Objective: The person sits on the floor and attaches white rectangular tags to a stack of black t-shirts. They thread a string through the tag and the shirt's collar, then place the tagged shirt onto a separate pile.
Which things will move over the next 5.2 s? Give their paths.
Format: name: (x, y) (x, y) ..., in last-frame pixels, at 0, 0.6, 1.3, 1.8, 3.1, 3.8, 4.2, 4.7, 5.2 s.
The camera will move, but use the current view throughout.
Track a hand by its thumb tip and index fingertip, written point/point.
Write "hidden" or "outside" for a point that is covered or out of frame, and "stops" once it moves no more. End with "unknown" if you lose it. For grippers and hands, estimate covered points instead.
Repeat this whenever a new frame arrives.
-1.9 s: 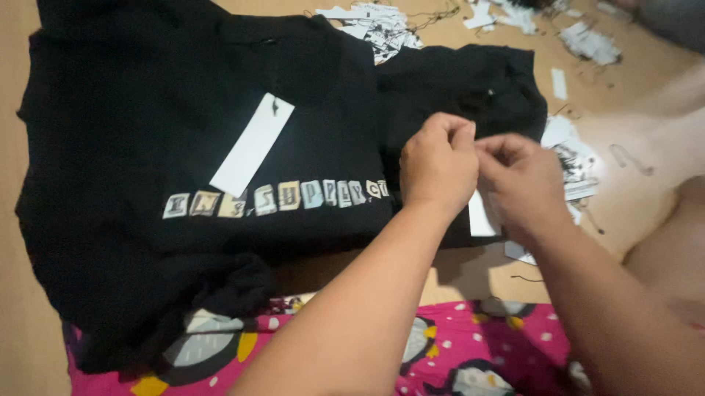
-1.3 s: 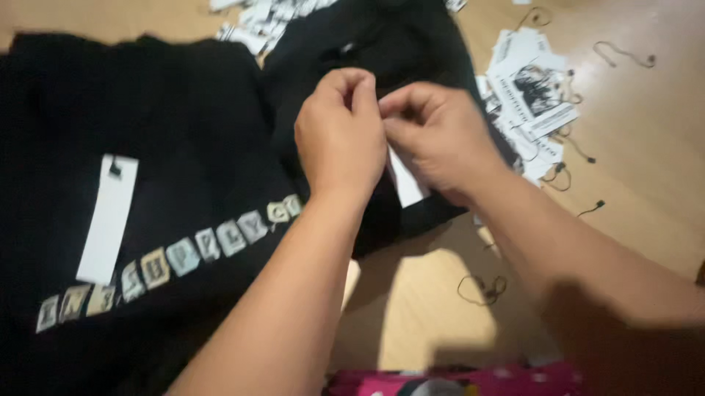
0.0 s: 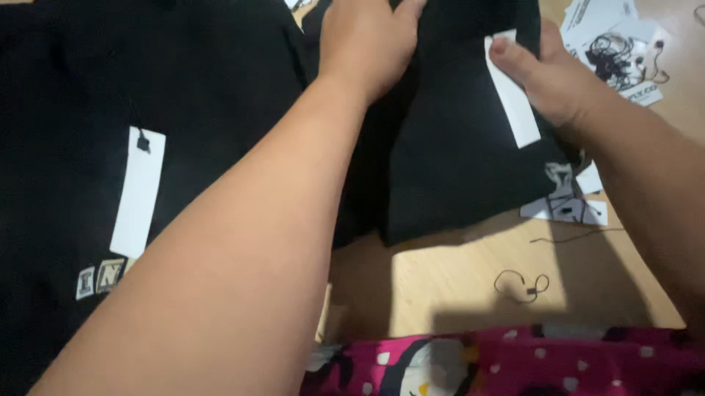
white hang tag with black string: (512, 90) (537, 217) (537, 231) (537, 244) (527, 162) (521, 161) (527, 169) (520, 173) (517, 158)
folded black t-shirt with white flame logo: (452, 116) (494, 179) (545, 241) stops
stack of folded black t-shirts: (446, 130) (485, 185) (535, 242) stops
left hand: outside (465, 102)/(467, 103) (555, 161)/(558, 166) (525, 143)/(537, 160) (513, 64)/(508, 71) (499, 68)/(496, 74) (461, 55)/(480, 60) (534, 66)/(530, 83) (529, 67)/(521, 73)
right hand: (495, 44)/(528, 20) (532, 160)/(585, 143) (574, 189)/(592, 197) (549, 184)/(538, 164) (524, 82)/(545, 47) (510, 86)/(504, 67) (525, 86)/(514, 69) (537, 76)/(541, 60) (528, 86)/(541, 72)

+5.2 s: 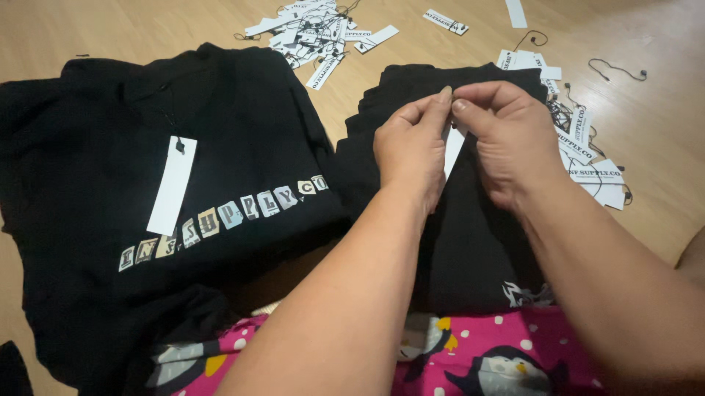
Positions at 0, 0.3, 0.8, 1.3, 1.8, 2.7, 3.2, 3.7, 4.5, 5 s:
white hang tag with black string: (452, 156) (452, 156) (451, 152) (449, 158) (445, 171) (450, 174) (472, 170) (476, 175) stops
left hand: (450, 90)/(448, 97) (447, 91)/(448, 98) (445, 74)/(448, 77) (449, 86)/(446, 82) (463, 84)/(458, 84) (473, 95)/(477, 100) (459, 96)/(469, 103) (461, 114)/(463, 115) (471, 115)/(467, 124) (458, 107)/(473, 115)
right hand: (452, 104)/(459, 95) (449, 108)/(452, 102) (467, 99)/(474, 88) (461, 104)/(466, 92) (458, 102)/(463, 102) (473, 106)/(477, 96) (476, 105)/(477, 87) (476, 108)/(480, 91) (477, 111)/(479, 94) (479, 108)/(486, 93)

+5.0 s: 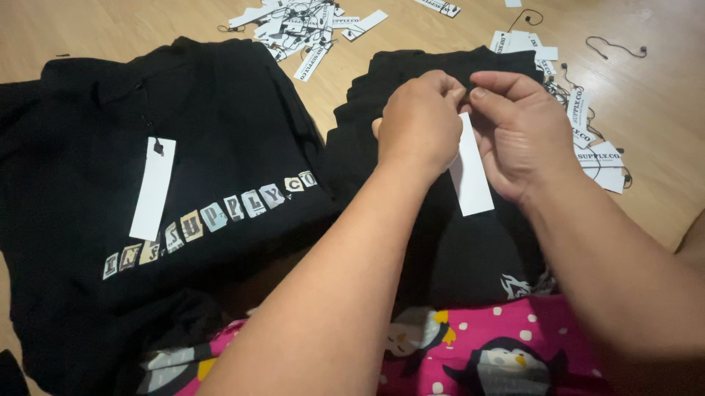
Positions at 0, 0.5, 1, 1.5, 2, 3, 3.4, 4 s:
left hand: (449, 94)/(465, 102) (455, 92)/(466, 97) (456, 95)/(470, 101) (466, 97)/(476, 98) (459, 93)/(468, 103) (455, 89)/(465, 99) (457, 86)/(466, 97) (455, 94)/(468, 106)

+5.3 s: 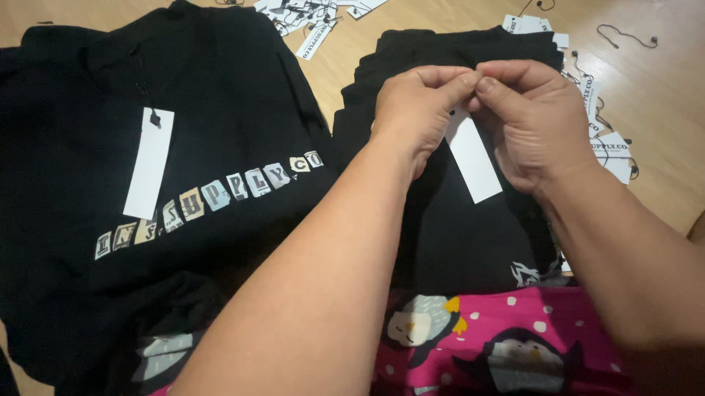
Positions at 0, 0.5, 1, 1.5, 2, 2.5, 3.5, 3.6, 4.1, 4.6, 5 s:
white hang tag with black string: (471, 155) (472, 157) (469, 160) (469, 160) (469, 160) (469, 160) (471, 132) (474, 135) (404, 68) (156, 114) (150, 150)
folded black t-shirt with white flame logo: (452, 165) (452, 165) (452, 165) (452, 165) (452, 165) (456, 164) (481, 133) (484, 134) (436, 82) (199, 115) (183, 137)
left hand: (477, 75)/(474, 78) (474, 76)/(475, 84) (400, 120)/(398, 94) (418, 168)/(387, 141) (480, 193)/(403, 129) (469, 186)/(401, 125) (451, 123)/(360, 89) (443, 108)/(353, 101) (305, 20)/(286, 41) (34, 103)/(38, 131) (49, 167)/(63, 178)
right hand: (476, 85)/(482, 70) (472, 87)/(478, 71) (489, 97)/(497, 66) (494, 116)/(542, 91) (505, 128)/(552, 122) (502, 122)/(524, 119) (543, 91)/(549, 82) (545, 120)/(546, 98) (505, 42)/outside (221, 70)/(240, 15) (208, 98)/(217, 43)

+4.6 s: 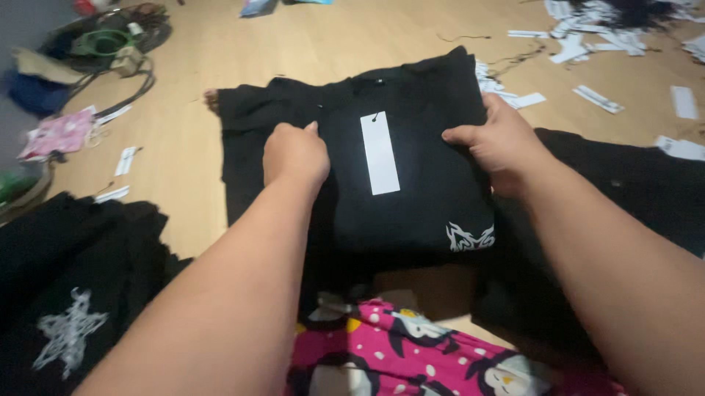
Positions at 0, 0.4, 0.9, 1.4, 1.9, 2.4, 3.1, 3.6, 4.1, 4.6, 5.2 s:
white hang tag with black string: (380, 153) (358, 172) (364, 173) (357, 166) (337, 169) (342, 170) (392, 142) (424, 139) stops
folded black t-shirt with white flame logo: (397, 160) (375, 171) (379, 173) (376, 167) (361, 162) (370, 167) (394, 151) (397, 156) stops
left hand: (311, 129)/(298, 143) (292, 165)/(288, 174) (304, 173)/(292, 183) (291, 159)/(280, 165) (312, 178)/(274, 166) (316, 182)/(290, 187) (339, 163)/(313, 154) (400, 137)/(395, 110) (639, 194)/(630, 184) outside outside
right hand: (429, 137)/(449, 106) (405, 151)/(421, 117) (412, 152)/(425, 129) (407, 133)/(423, 133) (410, 131)/(424, 115) (420, 166)/(434, 170) (460, 170)/(485, 143) (457, 166)/(452, 134) (633, 191)/(629, 168) outside (699, 259)/outside

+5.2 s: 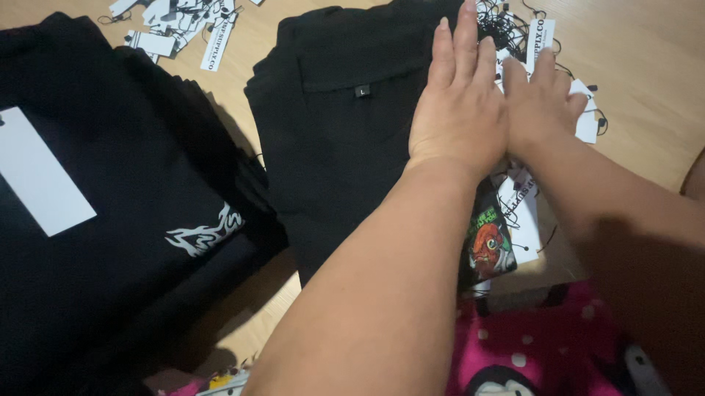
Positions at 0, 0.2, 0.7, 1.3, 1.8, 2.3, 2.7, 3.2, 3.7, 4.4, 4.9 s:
white hang tag with black string: hidden hidden hidden hidden hidden outside (326, 9) (317, 33) (346, 32) (363, 26) (328, 80)
left hand: (504, 101)/(499, 67) (501, 103)/(489, 87) (511, 75)/(517, 26) (438, 116)/(431, 53) (436, 120)/(430, 60) (422, 79)/(410, 51) (358, 56)/(380, 58) (341, 58)/(367, 66) (361, 65)/(376, 73) (368, 65)/(390, 79) (370, 124)/(372, 126)
right hand: (495, 92)/(504, 72) (503, 108)/(506, 98) (537, 57)/(531, 35) (484, 116)/(489, 93) (516, 120)/(504, 109) outside (401, 94)/(375, 83) (374, 90)/(378, 44) (380, 83)/(383, 79) (407, 60)/(418, 79) (391, 120)/(383, 105)

